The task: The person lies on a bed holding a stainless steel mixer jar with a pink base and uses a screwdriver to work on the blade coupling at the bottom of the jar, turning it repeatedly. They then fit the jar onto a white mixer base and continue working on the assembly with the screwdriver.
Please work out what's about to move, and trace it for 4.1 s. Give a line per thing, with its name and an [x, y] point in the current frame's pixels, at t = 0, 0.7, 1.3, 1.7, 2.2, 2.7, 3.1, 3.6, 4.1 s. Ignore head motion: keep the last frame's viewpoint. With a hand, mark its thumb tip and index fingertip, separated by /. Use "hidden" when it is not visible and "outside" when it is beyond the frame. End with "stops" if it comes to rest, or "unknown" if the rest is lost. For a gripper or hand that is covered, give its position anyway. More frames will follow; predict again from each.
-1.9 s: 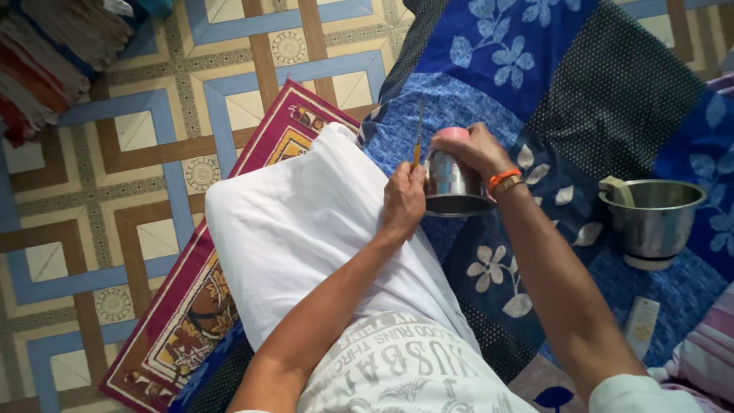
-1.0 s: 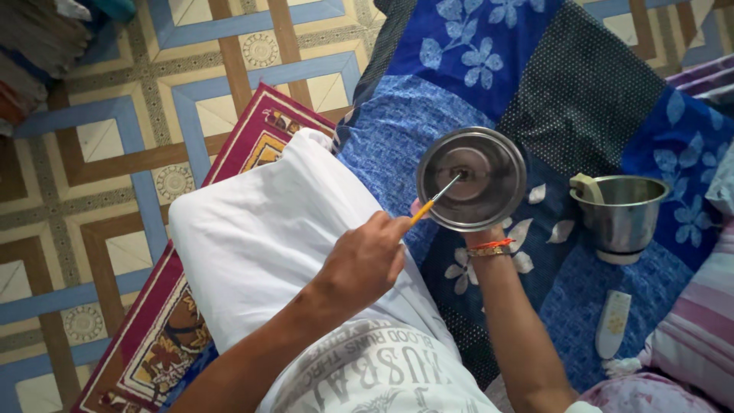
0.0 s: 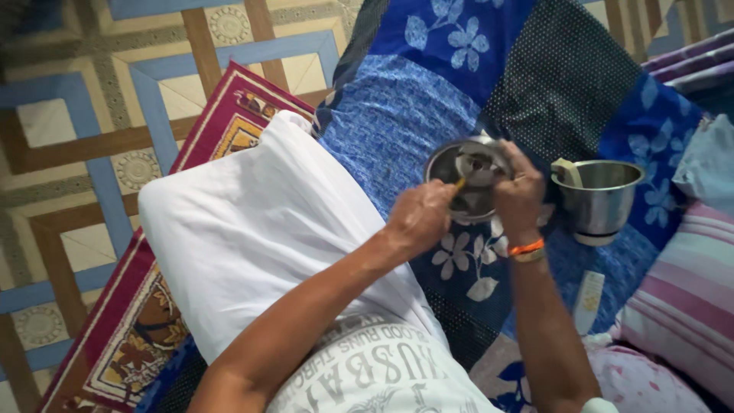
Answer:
steel mixer jar with pink base and handle: [468, 180] [488, 167] [481, 169] [475, 170] stops
yellow screwdriver: [458, 187] [465, 160] [462, 169] [442, 183] [443, 176] stops
left hand: [447, 205]/[453, 198] [461, 176]/[456, 181] [454, 187]/[452, 189] [436, 201]/[433, 202] [439, 192]/[436, 197] [437, 196]/[438, 196] [439, 189]/[434, 196] [431, 200]/[436, 190] [435, 196]/[435, 195]
right hand: [501, 169]/[502, 139] [518, 152]/[504, 131] [510, 155]/[498, 129] [504, 153]/[491, 127] [506, 154]/[494, 128] [507, 153]/[494, 129] [508, 152]/[496, 128] [502, 154]/[496, 129] [506, 160]/[498, 135]

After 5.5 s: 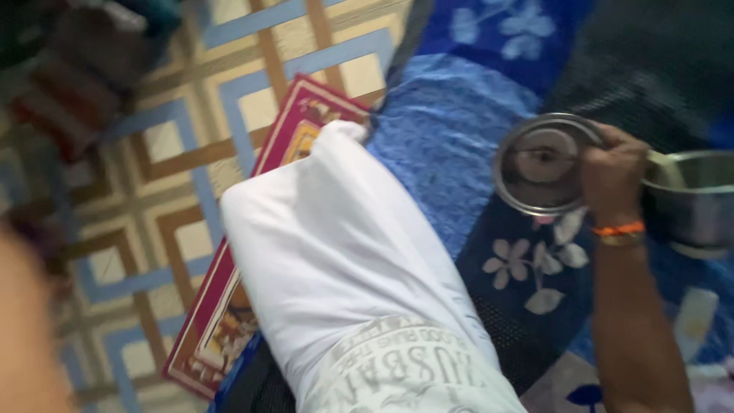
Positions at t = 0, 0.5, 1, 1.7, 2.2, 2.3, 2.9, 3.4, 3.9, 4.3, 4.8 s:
steel mixer jar with pink base and handle: [548, 164] [558, 166] [554, 166] [554, 163] [552, 167] [550, 169] [556, 173] [551, 173] [570, 166] [576, 178] [584, 178]
yellow screwdriver: hidden hidden [534, 162] [520, 167] [522, 187] [515, 186] [525, 192] [511, 178] [538, 173] [542, 176] hidden
left hand: [85, 136]/[77, 122] [300, 153]/[305, 126] [513, 179]/[514, 179] [504, 179]/[503, 184] [502, 202]/[505, 200] [497, 205]/[499, 202] [501, 212]/[508, 204] [492, 210]/[500, 196] [512, 202]/[524, 185] [523, 193]/[524, 193] [541, 205]/[533, 192]
right hand: [589, 147]/[577, 129] [596, 136]/[587, 125] [589, 140]/[580, 124] [590, 135]/[582, 122] [594, 145]/[587, 124] [594, 149]/[587, 125] [593, 153]/[594, 131] [593, 158]/[595, 134] [617, 166]/[629, 138] [565, 172]/[563, 155] [573, 167]/[579, 147]

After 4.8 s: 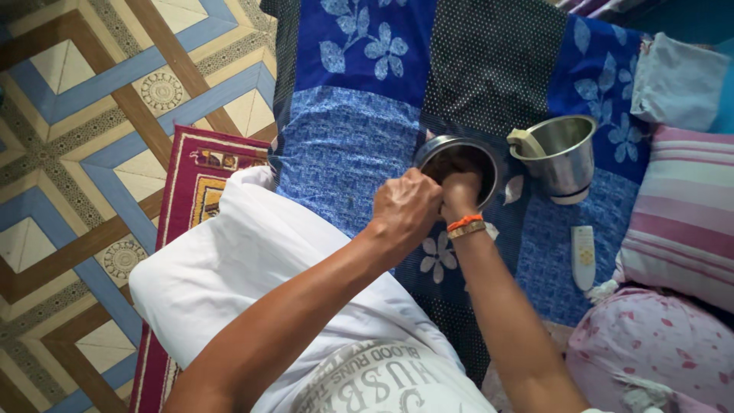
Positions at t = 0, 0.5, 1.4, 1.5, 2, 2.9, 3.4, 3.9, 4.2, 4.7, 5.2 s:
steel mixer jar with pink base and handle: [458, 170] [453, 172] [440, 175] [440, 175] [446, 176] [439, 177] [440, 168] [438, 165] [441, 165] [427, 186] [415, 190]
yellow screwdriver: hidden hidden [417, 200] [417, 197] [419, 195] [418, 185] [416, 189] [426, 193] [411, 189] [375, 229] [334, 205]
left hand: [430, 206]/[421, 196] [417, 201]/[414, 202] [410, 236]/[408, 211] [410, 237]/[408, 209] [410, 232]/[410, 205] [407, 216]/[407, 207] [405, 214]/[407, 206] [415, 215]/[418, 206] [402, 219]/[403, 203] [371, 262]/[369, 250] [348, 233]/[341, 222]
right hand: [446, 164]/[446, 145] [438, 159]/[439, 141] [431, 157]/[434, 146] [431, 158]/[433, 147] [432, 160]/[434, 148] [469, 177]/[474, 157] [467, 153]/[457, 127] [467, 155]/[454, 123] [467, 149]/[459, 125] [477, 149]/[455, 145] [435, 138]/[432, 157]

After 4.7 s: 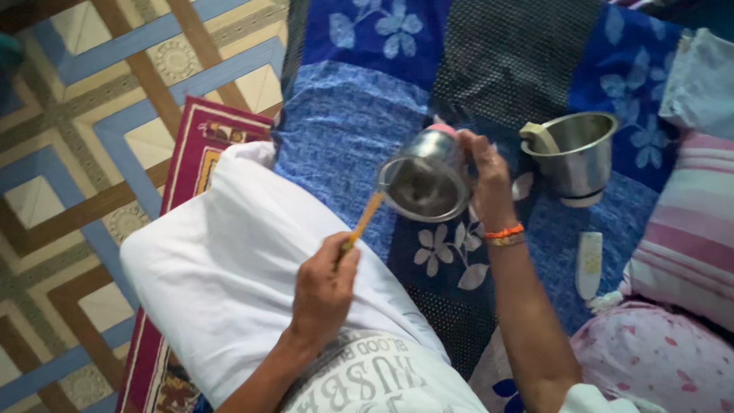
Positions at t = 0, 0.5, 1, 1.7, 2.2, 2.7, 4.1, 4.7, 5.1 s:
steel mixer jar with pink base and handle: [428, 176] [415, 179] [429, 204] [485, 194] [422, 221] [389, 234] [377, 221] stops
yellow screwdriver: [367, 216] [331, 188] [393, 150] [436, 147] [431, 151] stops
left hand: [356, 249]/[356, 236] [340, 218]/[335, 206] [379, 177]/[383, 163] [404, 184]/[407, 167] [402, 234]/[393, 229] [385, 260]/[379, 253] [381, 252]/[393, 229] [404, 234]/[403, 219] [392, 238]/[404, 219]
right hand: [483, 141]/[462, 134] [440, 126]/[437, 146] [472, 154]/[454, 167] [489, 188]/[464, 191] [453, 194]/[430, 197] [435, 201]/[423, 220] [414, 209]/[408, 212] stops

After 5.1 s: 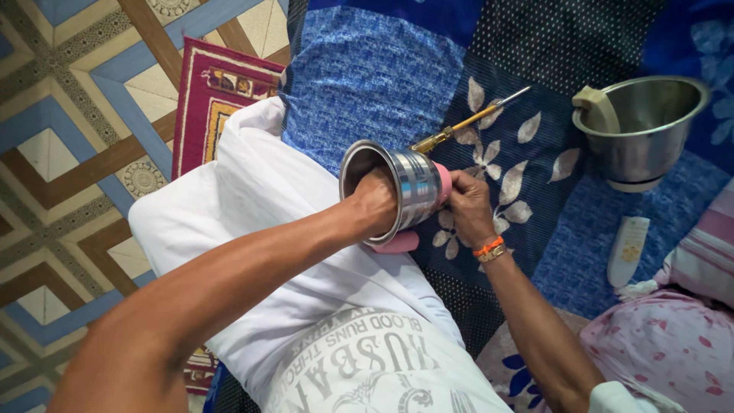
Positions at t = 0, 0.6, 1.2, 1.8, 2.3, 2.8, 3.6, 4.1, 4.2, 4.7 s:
steel mixer jar with pink base and handle: [396, 192] [396, 190] [396, 185] [393, 178] [398, 179] [384, 184] [499, 195] [491, 190] stops
yellow screwdriver: [469, 120] [469, 120] [469, 120] [469, 120] [469, 120] [469, 120] [468, 118] [411, 198] [419, 211] [418, 194]
left hand: [415, 215]/[430, 195] [426, 208]/[437, 191] [408, 196]/[411, 185] [404, 192]/[405, 180] [357, 166]/[371, 180] [324, 166]/[349, 171] [427, 147]/[426, 114] [379, 227]/[386, 201] [390, 239]/[394, 210] [392, 220]/[406, 193]
right hand: [441, 184]/[434, 187] [439, 179]/[430, 183] [439, 177]/[431, 182] [437, 175]/[428, 175] [505, 172]/[471, 188] [462, 243]/[466, 185] [565, 171]/[531, 144] [532, 150]/[500, 133] [519, 142]/[485, 133] [487, 141]/[465, 138]

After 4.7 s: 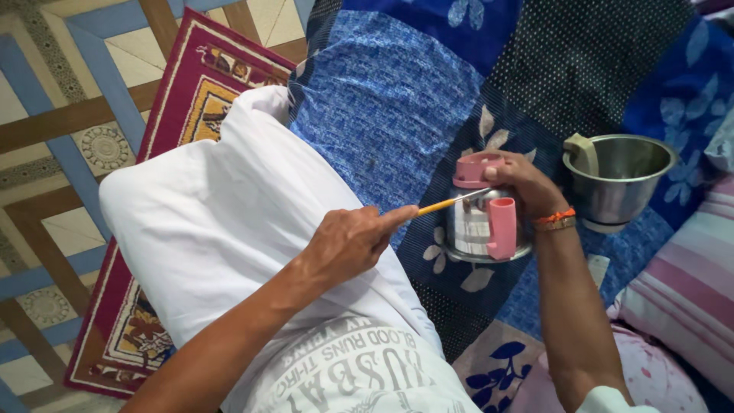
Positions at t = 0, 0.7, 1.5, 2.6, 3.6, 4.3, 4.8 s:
steel mixer jar with pink base and handle: [486, 212] [494, 205] [462, 219] [398, 197] [523, 224] hidden hidden
yellow screwdriver: [434, 208] [408, 194] hidden [476, 124] [546, 167] hidden hidden
steel mixer jar with cream base and handle: [616, 179] [616, 179] [616, 179] [616, 179] [681, 193] hidden hidden
left hand: [395, 231]/[413, 206] [384, 220]/[391, 201] [411, 251]/[408, 190] [363, 220]/[368, 191] [488, 218]/[492, 188] [202, 90]/[215, 77] outside
right hand: [490, 169]/[465, 163] [511, 159]/[477, 157] [437, 200]/[434, 169] [465, 119]/[473, 120] [680, 177]/[657, 164] [347, 214]/[359, 168] outside

